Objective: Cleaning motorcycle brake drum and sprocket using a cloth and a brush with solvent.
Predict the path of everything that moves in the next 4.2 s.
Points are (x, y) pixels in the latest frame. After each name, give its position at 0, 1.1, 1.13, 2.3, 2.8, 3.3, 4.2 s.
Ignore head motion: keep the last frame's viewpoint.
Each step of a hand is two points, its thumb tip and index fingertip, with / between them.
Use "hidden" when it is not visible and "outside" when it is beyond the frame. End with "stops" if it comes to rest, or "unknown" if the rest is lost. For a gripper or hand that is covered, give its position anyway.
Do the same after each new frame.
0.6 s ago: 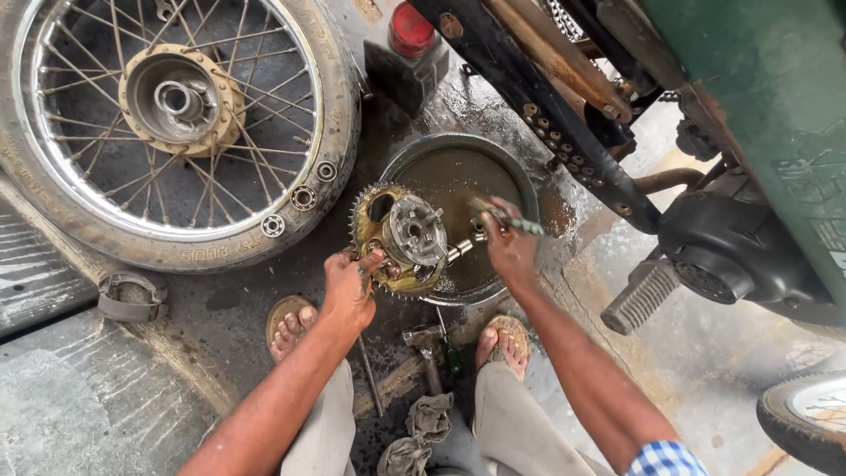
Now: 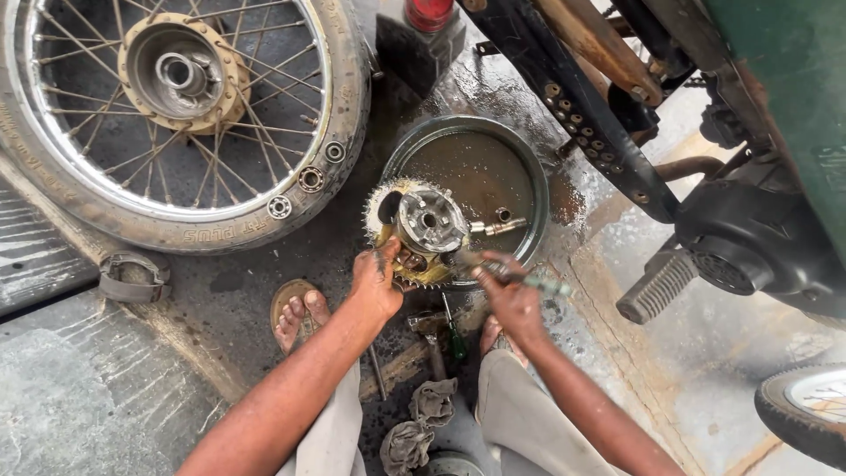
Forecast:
green-handled cleaning brush: (513, 274) (501, 220) (498, 216) (487, 253) (505, 276) (506, 257) (475, 209)
left hand: (396, 237)/(396, 241) (387, 207)/(400, 222) (390, 213)/(398, 226) (366, 226)/(372, 235) (410, 250)/(370, 246) (390, 244)/(376, 246) (367, 219)/(382, 236)
right hand: (478, 264)/(488, 253) (488, 217)/(487, 216) (485, 213)/(487, 209) (474, 262)/(472, 257) (470, 276)/(478, 268) (480, 256)/(477, 258) (476, 204)/(479, 199)

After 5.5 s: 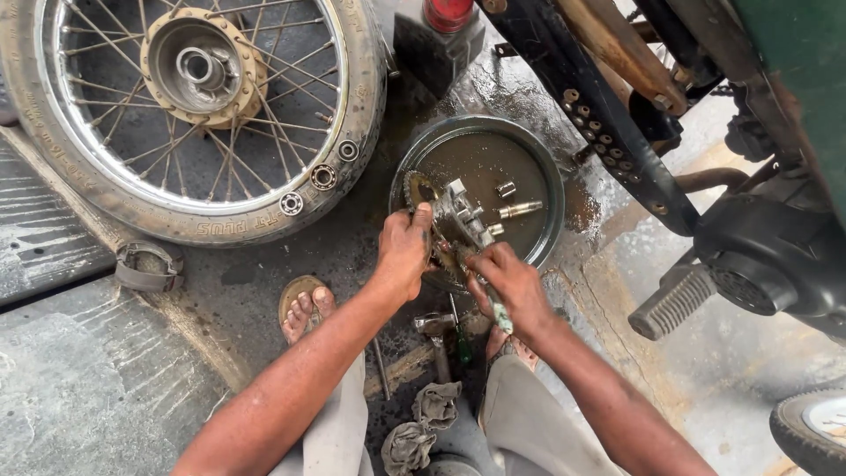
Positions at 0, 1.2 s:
green-handled cleaning brush: (486, 288) (501, 256)
left hand: (425, 206)/(430, 232) (459, 214)/(452, 238)
right hand: (473, 272)/(470, 265) (476, 241)/(477, 232)

